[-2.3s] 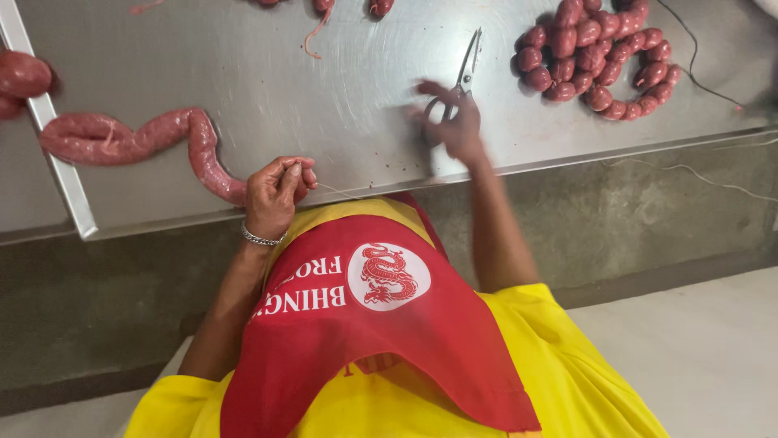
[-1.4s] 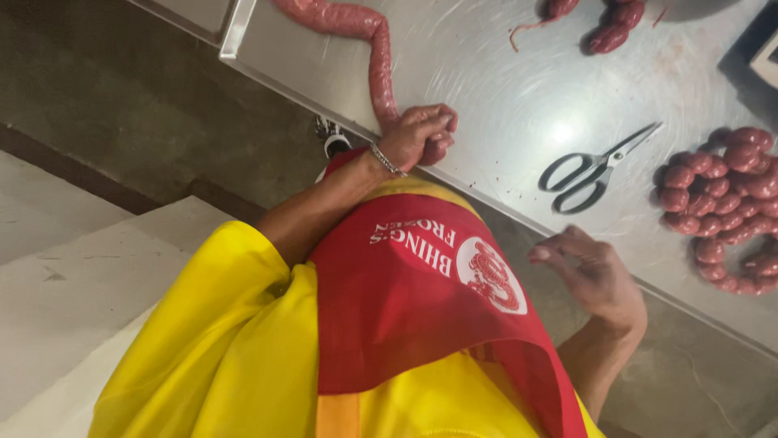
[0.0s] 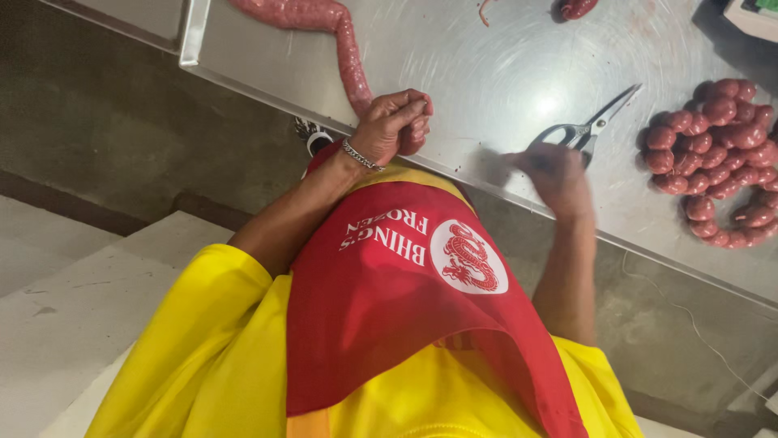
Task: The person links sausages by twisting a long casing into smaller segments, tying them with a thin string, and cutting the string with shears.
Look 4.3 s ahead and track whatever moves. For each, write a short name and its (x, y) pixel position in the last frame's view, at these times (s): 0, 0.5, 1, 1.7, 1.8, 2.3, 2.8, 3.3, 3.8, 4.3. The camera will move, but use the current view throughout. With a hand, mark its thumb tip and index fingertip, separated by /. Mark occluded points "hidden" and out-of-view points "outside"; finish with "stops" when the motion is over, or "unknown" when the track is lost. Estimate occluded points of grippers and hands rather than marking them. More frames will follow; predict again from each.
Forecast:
long sausage casing: (343, 27) (338, 32) (346, 20) (345, 54) (341, 70) (359, 96) (361, 111) (360, 94) stops
thin white string: (468, 146) (441, 134) (479, 156) (502, 100) (685, 279) stops
left hand: (422, 103)/(428, 111) (445, 121)/(452, 107) (437, 113)/(445, 119) (389, 123)/(383, 94) (403, 132)/(394, 108) (381, 117)/(348, 93) (375, 132)/(361, 94) (312, 53)/(305, 48) (328, 12)/(319, 15) unknown
right hand: (513, 157)/(509, 152) (440, 149)/(446, 140) (503, 194)/(502, 187) (505, 122)/(566, 74) (422, 141)/(434, 82) (457, 110)/(476, 102) (393, 131)/(404, 111) (402, 138)/(413, 99) (413, 130)/(419, 104) (373, 127)/(375, 85)

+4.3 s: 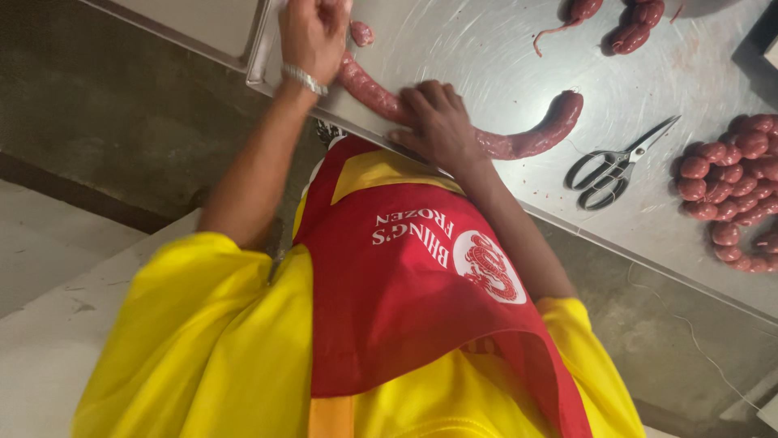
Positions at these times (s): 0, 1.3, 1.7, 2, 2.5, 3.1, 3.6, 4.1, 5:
long sausage casing: (391, 107) (414, 135) (471, 132) (488, 119) (451, 159) (403, 122) (324, 102) (332, 81) (311, 72)
thin white string: (675, 316) (675, 316) (675, 316) (675, 316) (675, 316) (675, 316) (616, 234) (601, 248) (574, 274)
right hand: (401, 136)/(408, 96) (417, 157)/(430, 135) (484, 177)/(511, 180) (492, 187)/(516, 188) (523, 191)/(540, 182) (531, 174)/(545, 163) (674, 253)/(658, 248) (543, 166)/(600, 133) (557, 273)/(552, 267)

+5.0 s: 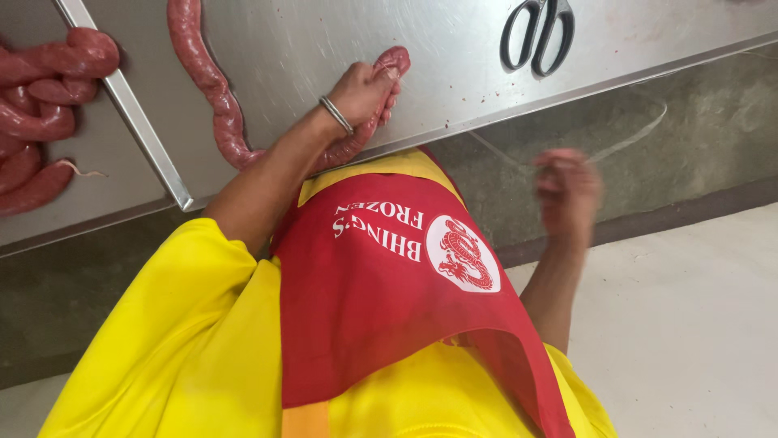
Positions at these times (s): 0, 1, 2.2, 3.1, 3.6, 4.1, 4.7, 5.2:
long sausage casing: (239, 156) (257, 154) (250, 148) (261, 149) (250, 144) (270, 139) (261, 134) (285, 141)
thin white string: (620, 144) (699, 79) (583, 136) (598, 106) (594, 132) (574, 86) (559, 151) (473, 80)
left hand: (396, 72)/(394, 97) (369, 88)/(381, 100) (338, 60)/(368, 74) (362, 83)/(368, 106) (334, 67)/(366, 80) (358, 70)/(361, 102) (347, 75)/(355, 92) (361, 103)/(357, 98)
right hand: (564, 171)/(555, 169) (437, 99)/(422, 50) (506, 175)/(506, 185) (579, 144)/(571, 144) (514, 182)/(512, 187) (377, 116)/(366, 81) (502, 204)/(500, 205) (508, 54)/(517, 28)

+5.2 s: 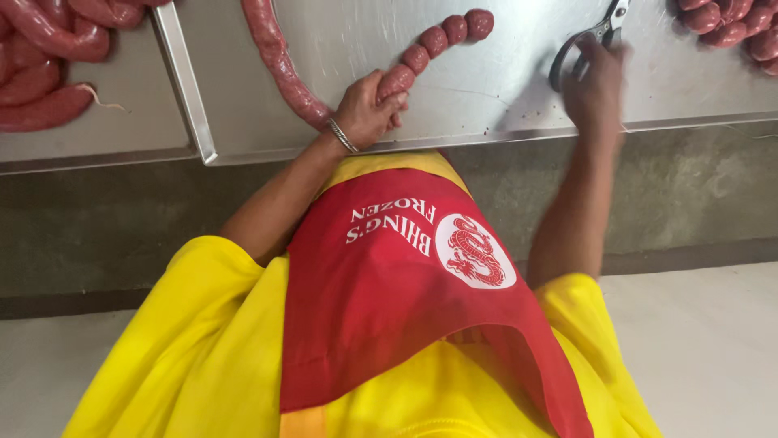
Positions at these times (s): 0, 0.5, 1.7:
thin white string: (511, 95) (581, 138) (625, 146)
left hand: (405, 93)/(401, 88) (408, 71)/(400, 110) (403, 84)/(388, 102)
right hand: (554, 77)/(568, 54) (538, 165)/(534, 160) (462, 52)/(468, 19)

